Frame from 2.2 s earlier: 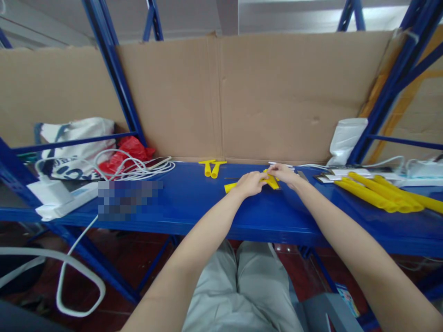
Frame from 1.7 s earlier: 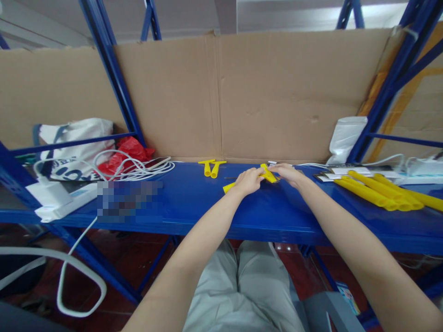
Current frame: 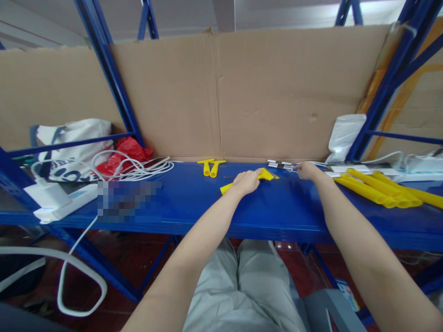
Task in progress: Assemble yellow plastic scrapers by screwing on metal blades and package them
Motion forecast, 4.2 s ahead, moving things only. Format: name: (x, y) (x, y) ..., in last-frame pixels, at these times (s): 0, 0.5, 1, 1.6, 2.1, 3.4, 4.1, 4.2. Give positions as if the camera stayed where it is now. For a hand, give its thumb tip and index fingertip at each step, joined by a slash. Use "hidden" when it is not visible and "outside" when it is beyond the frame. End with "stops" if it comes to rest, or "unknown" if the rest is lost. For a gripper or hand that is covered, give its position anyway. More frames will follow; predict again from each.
yellow plastic scraper: (246, 182) (247, 181) (247, 181) (247, 181) (247, 167) (247, 184) stops
left hand: (257, 179)/(262, 169) (257, 181)/(262, 170) (258, 180)/(263, 169) (258, 180)/(265, 169) (255, 156)/(256, 150) (260, 174)/(260, 172) (260, 171)/(261, 169) (260, 171)/(259, 168)
right hand: (298, 171)/(291, 169) (299, 175)/(295, 171) (295, 174)/(295, 175) (289, 173)/(288, 175) (279, 167)/(277, 170) (264, 169)/(265, 171) (263, 166)/(266, 161) (263, 165)/(265, 161)

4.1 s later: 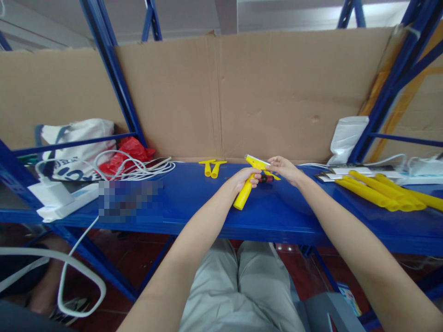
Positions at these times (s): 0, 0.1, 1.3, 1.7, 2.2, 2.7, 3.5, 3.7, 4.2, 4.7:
red and black screwdriver: (260, 178) (260, 178) (279, 160) (277, 158) (277, 158) (277, 158) (275, 157) (275, 156) (276, 157) (277, 160)
left hand: (262, 173)/(262, 170) (261, 172)/(261, 169) (248, 174)/(247, 171) (248, 175)/(248, 171) stops
right hand: (264, 167)/(267, 162) (264, 166)/(266, 162) (293, 142)/(300, 149) (292, 142)/(300, 149) (291, 142)/(300, 149) (291, 146)/(296, 147) (292, 139)/(293, 146) stops

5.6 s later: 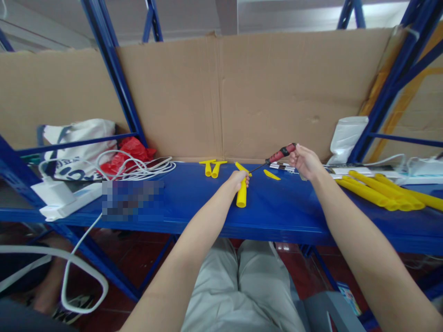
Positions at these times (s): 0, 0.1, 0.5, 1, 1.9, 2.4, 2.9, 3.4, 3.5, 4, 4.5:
red and black screwdriver: (276, 157) (275, 157) (276, 159) (276, 158) (276, 159) (277, 156) (278, 158) (276, 165) (270, 167) (256, 178) (257, 179)
right hand: (291, 141)/(294, 149) (290, 143)/(295, 150) (291, 141)/(294, 149) (291, 142)/(298, 151) (290, 143)/(297, 151) (289, 143)/(294, 149) (293, 141)/(301, 150) (286, 148)/(293, 155) (278, 157)/(285, 162) (266, 180)/(268, 178) (267, 177)/(265, 176)

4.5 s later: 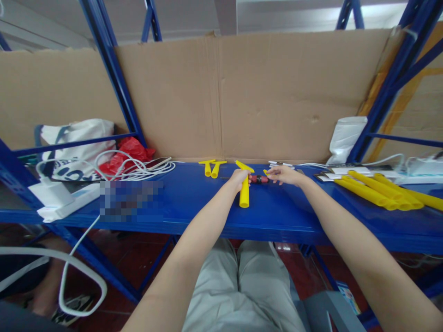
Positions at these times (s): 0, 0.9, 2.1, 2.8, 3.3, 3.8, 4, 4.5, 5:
left hand: (250, 174)/(251, 173) (253, 171)/(255, 172) (261, 177)/(265, 169) (262, 177)/(266, 168) (260, 177)/(263, 166) (255, 182)/(265, 170) stops
right hand: (267, 177)/(265, 176) (293, 175)/(289, 173) (271, 169)/(269, 170) (268, 170)/(268, 170) (269, 169)/(267, 163) (268, 169)/(266, 165) (273, 165)/(269, 164) (299, 173)/(296, 172) (296, 173)/(293, 174)

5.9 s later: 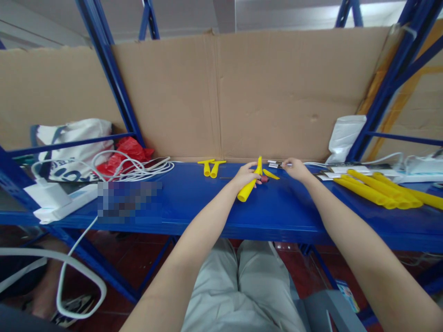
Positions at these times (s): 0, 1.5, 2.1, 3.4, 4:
red and black screwdriver: (259, 179) (259, 179) (259, 179) (265, 164) (280, 154)
left hand: (261, 178)/(259, 162) (265, 176)/(265, 161) (259, 172)/(254, 160) (251, 173)/(244, 162) (255, 173)/(248, 165)
right hand: (283, 165)/(280, 167) (265, 161)/(269, 159) (264, 170)/(263, 164) (273, 153)/(278, 158) (296, 138)/(296, 145)

